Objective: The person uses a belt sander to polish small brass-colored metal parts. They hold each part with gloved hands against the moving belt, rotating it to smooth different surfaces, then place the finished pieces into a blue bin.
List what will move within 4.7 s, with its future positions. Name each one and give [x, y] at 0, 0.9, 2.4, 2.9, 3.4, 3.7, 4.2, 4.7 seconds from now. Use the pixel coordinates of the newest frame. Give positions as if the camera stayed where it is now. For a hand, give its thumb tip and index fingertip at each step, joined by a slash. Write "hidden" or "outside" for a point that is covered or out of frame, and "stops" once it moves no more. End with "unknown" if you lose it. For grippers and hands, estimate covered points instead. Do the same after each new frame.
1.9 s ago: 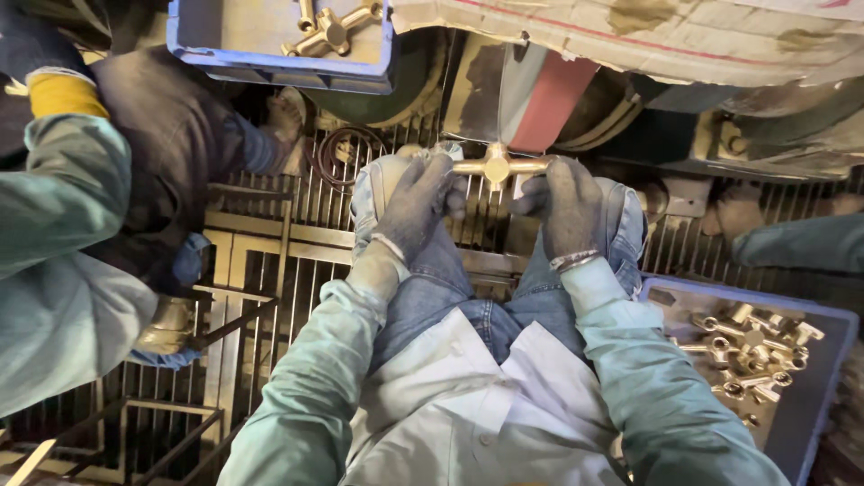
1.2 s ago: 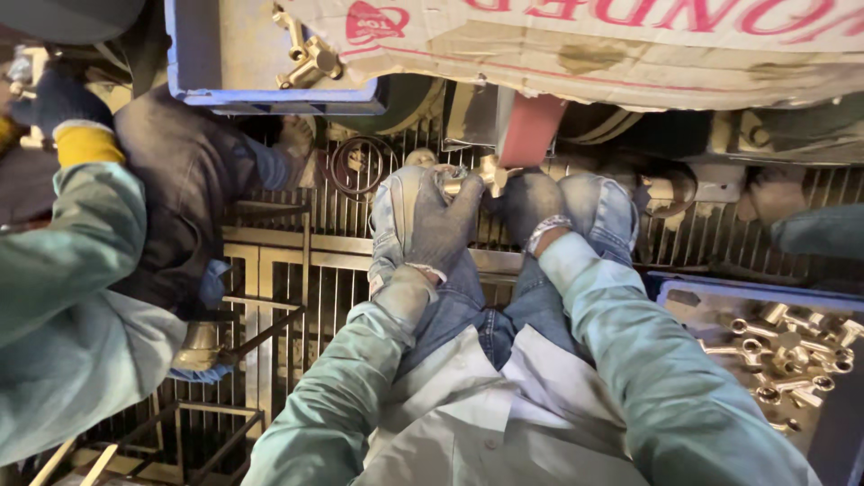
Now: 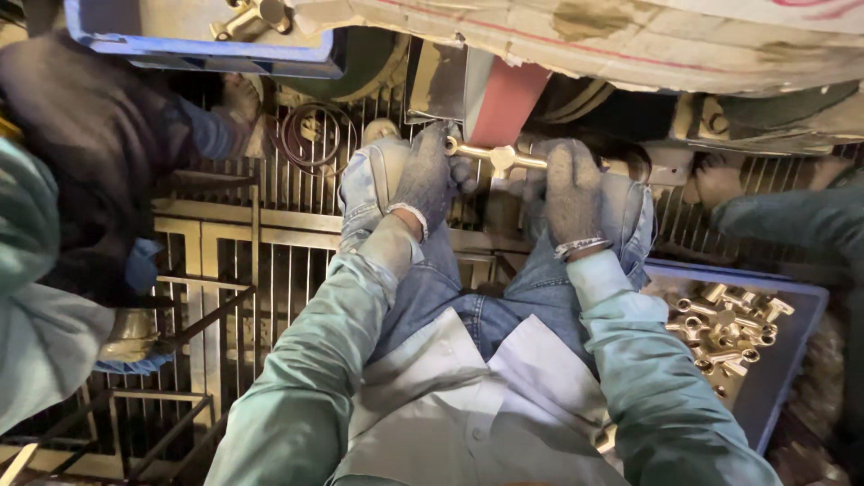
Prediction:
brass cross-shaped faucet body: [502, 158] [501, 150] [465, 150] [457, 143] [453, 137] [455, 141] [451, 187] [501, 221]
left hand: [440, 121]/[454, 136] [440, 104]/[461, 136] [421, 149]/[414, 130] [410, 126]/[412, 132] [409, 106]/[418, 130] [407, 115]/[413, 125] [402, 136]/[415, 148] [439, 168]/[455, 174]
right hand: [559, 150]/[550, 150] [543, 110]/[529, 127] [514, 114]/[485, 135] [506, 125]/[490, 137] [494, 153]/[486, 154] [516, 130]/[497, 147] [494, 230]/[509, 194] [481, 250]/[478, 231]

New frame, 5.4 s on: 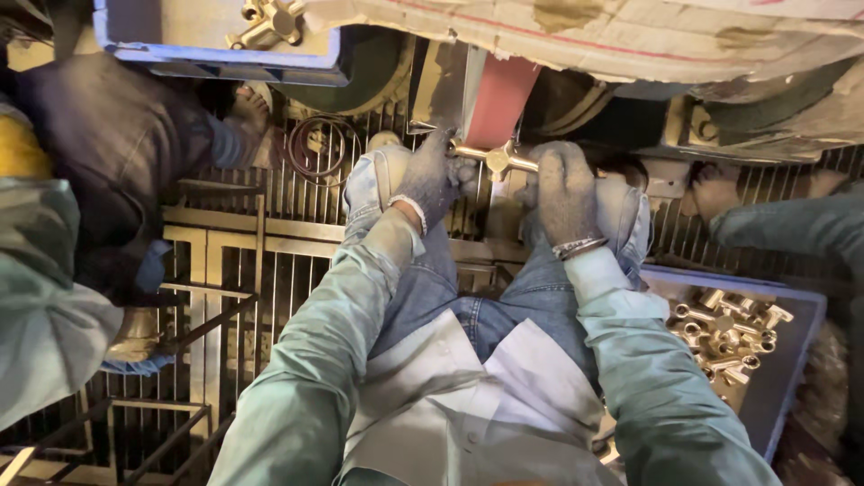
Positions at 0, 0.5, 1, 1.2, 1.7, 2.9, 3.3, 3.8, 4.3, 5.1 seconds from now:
brass cross-shaped faucet body: [498, 159] [501, 160] [501, 158] [507, 154] [474, 171] [452, 146] [451, 145] [451, 167] [519, 183] [495, 164]
left hand: [448, 123]/[469, 135] [439, 131]/[455, 147] [442, 122]/[458, 142] [453, 136]/[453, 132] [427, 178]/[416, 144] [406, 127]/[411, 132] [404, 114]/[415, 139] [398, 135]/[416, 130] [476, 179]/[465, 161] [486, 168]/[486, 169]
right hand: [552, 158]/[540, 158] [552, 128]/[535, 141] [558, 131]/[540, 145] [570, 126]/[539, 135] [547, 155]/[513, 160] [505, 135]/[489, 145] [507, 127]/[499, 151] [496, 202]/[508, 154] [510, 208]/[530, 153] [502, 164]/[501, 148]

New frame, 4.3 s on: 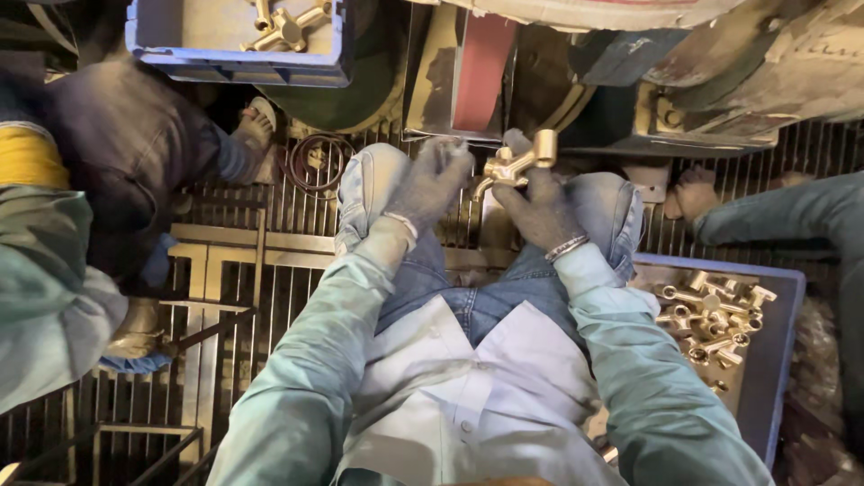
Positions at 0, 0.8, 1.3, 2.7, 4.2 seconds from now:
brass cross-shaped faucet body: [506, 167] [483, 151] [487, 153] [476, 153] [463, 155]
left hand: [466, 165]/[456, 152] [475, 155]/[475, 157] [479, 156]/[477, 156] [432, 118]/[440, 130] [415, 122]/[425, 133]
right hand: [499, 191]/[514, 139] [490, 148]/[488, 138] [496, 135]/[487, 144] [509, 147]/[506, 153] [491, 136]/[494, 148]

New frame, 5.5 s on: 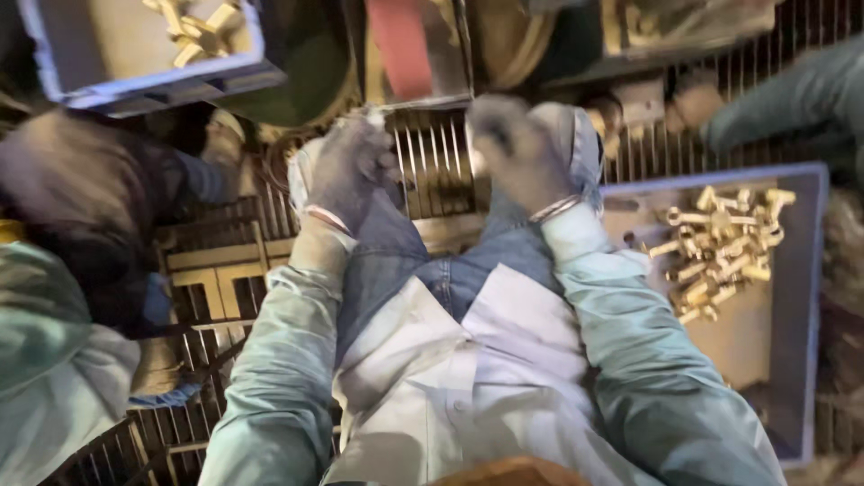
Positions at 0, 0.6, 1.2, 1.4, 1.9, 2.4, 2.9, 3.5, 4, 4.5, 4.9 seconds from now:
brass cross-shaped faucet body: [721, 219] [721, 219] [731, 201] [807, 215] [467, 128] [433, 98] [427, 106] [425, 105] [437, 119] [388, 114] [387, 113]
left hand: [362, 126]/[368, 119] [391, 130]/[395, 134] [382, 128]/[394, 128] [386, 127]/[398, 140] [423, 161]/[418, 137] [382, 108]/[393, 114] [389, 103]/[412, 112] [417, 99]/[436, 104] [384, 124]/[405, 139] [348, 127]/[356, 133] [362, 134]/[359, 131]
right hand: [484, 143]/[484, 117] [668, 245]/[705, 227] [723, 203]/[747, 194] outside [513, 96]/[507, 94] [498, 86]/[482, 80] [485, 100]/[483, 95] [426, 101]/[434, 108] [507, 99]/[494, 97] [451, 89]/[441, 98] [403, 141]/[400, 121]

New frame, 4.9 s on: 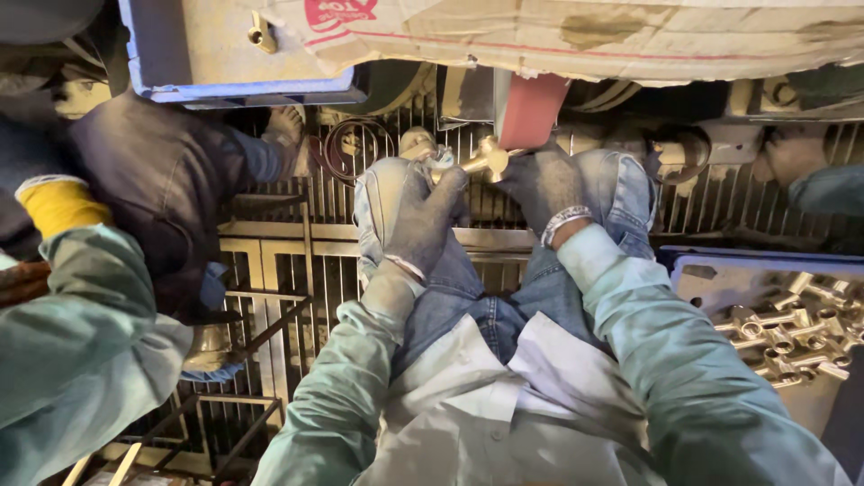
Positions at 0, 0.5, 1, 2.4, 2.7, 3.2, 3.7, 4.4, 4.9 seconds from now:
brass cross-shaped faucet body: [491, 159] [486, 155] [514, 184] [534, 136] [538, 140] [553, 167] [497, 154] [487, 146] [486, 141]
left hand: [459, 174]/[453, 166] [491, 162]/[470, 146] [453, 184]/[458, 188] [463, 113]/[491, 138] [465, 116]/[488, 135] [495, 162]/[486, 133] [445, 159]/[447, 150] [435, 130]/[441, 147] [435, 115]/[451, 142]
right hand: [494, 178]/[494, 156] [481, 130]/[495, 110] [580, 172]/[555, 166] [567, 132]/[568, 113] [576, 115]/[567, 118] [619, 154]/[596, 140] [560, 121]/[531, 135] [544, 130]/[530, 141] [529, 120]/[522, 131]

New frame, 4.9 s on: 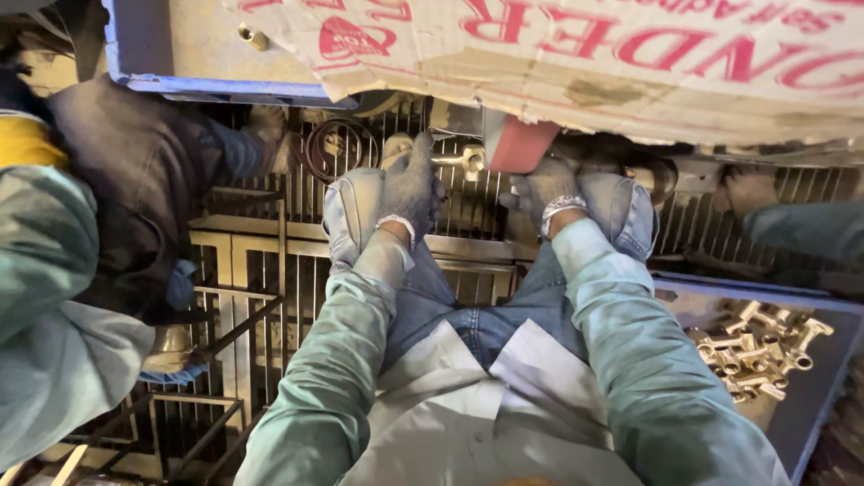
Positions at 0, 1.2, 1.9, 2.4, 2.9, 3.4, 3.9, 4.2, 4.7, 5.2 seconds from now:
brass cross-shaped faucet body: [473, 161] [546, 227] [538, 190] [522, 177] [524, 171] [532, 172] [509, 196] [484, 173] [479, 167] [473, 162]
left hand: [425, 132]/[438, 159] [455, 195]/[466, 177] [469, 156]/[491, 185] [467, 144]/[479, 159] [455, 140]/[473, 155] [474, 152]/[481, 153] [457, 201]/[449, 169] [436, 177]/[435, 169] [435, 165]/[431, 156] [424, 138]/[431, 161]
right hand: [515, 143]/[506, 152] [509, 247]/[510, 230] [597, 181]/[574, 180] [575, 168]/[567, 167] [572, 135]/[556, 149] [589, 155]/[565, 159] [585, 176]/[547, 183] [548, 136]/[515, 160] [524, 145]/[502, 150] [532, 143]/[515, 168]

